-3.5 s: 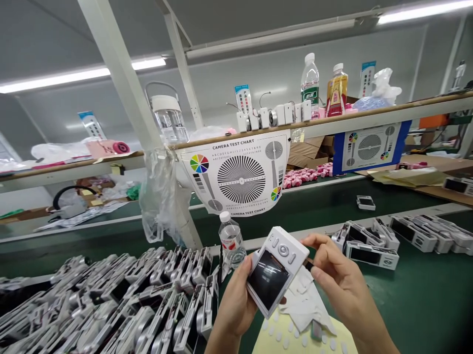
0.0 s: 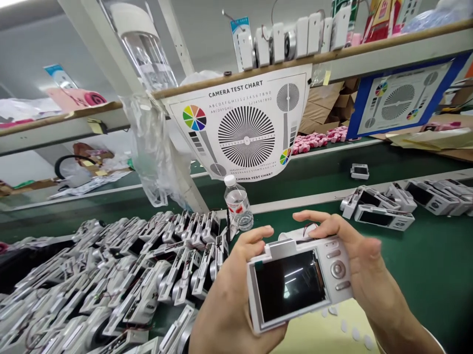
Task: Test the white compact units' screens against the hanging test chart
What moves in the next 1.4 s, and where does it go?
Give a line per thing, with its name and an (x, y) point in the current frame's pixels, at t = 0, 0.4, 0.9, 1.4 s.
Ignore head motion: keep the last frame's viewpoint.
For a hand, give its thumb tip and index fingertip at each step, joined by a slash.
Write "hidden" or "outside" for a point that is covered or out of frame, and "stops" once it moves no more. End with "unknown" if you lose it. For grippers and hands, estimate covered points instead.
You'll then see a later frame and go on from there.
left hand: (286, 307)/(287, 256) (286, 308)/(277, 249) (287, 307)/(280, 247) (283, 312)/(270, 246)
right hand: (366, 240)/(310, 243) (350, 252)/(313, 244) (366, 250)/(319, 247) unknown

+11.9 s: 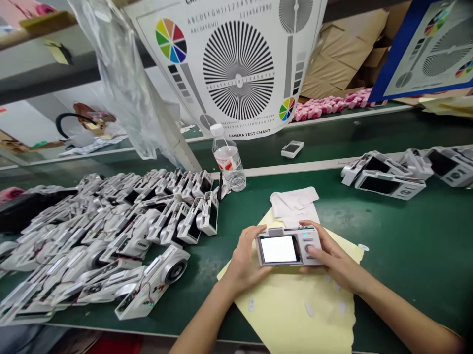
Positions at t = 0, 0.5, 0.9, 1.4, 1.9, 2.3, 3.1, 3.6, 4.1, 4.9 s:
white compact digital camera: (289, 247) (285, 252) (285, 256) stops
left hand: (272, 262)/(266, 231) (278, 278)/(263, 237) (281, 284)/(265, 241) (280, 282)/(267, 243) stops
right hand: (307, 245)/(299, 223) (308, 249)/(302, 223) (306, 256)/(299, 232) (304, 257)/(299, 234) (302, 255)/(299, 234) (302, 254)/(299, 233) (303, 255)/(298, 233) (303, 255)/(299, 234) (302, 246)/(300, 234) (302, 245)/(300, 234)

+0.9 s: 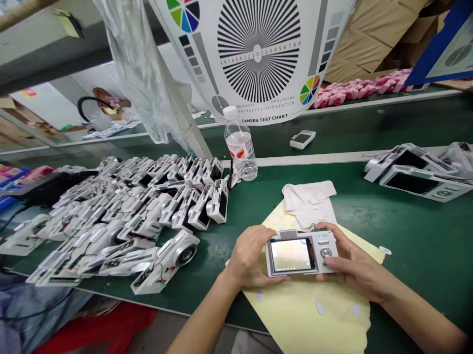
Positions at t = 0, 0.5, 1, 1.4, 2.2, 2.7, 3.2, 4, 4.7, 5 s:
right hand: (323, 254)/(315, 228) (320, 255)/(315, 230) (318, 253)/(314, 229) (318, 252)/(314, 229) (319, 252)/(314, 228) (319, 252)/(314, 229) (318, 243)/(315, 230) stops

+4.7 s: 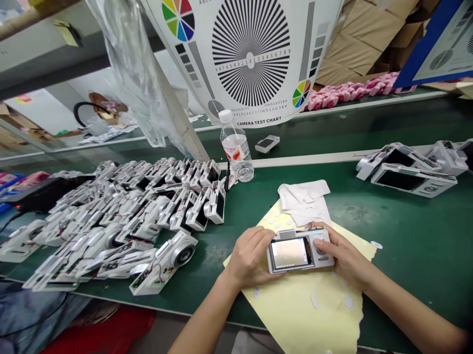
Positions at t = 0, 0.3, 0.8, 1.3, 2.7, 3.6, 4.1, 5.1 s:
right hand: (312, 236)/(307, 230) (311, 237)/(307, 230) (310, 235)/(306, 228) (313, 234)/(307, 226) (313, 234)/(307, 227) (314, 236)/(307, 227) (311, 244)/(303, 241) (322, 235)/(309, 243)

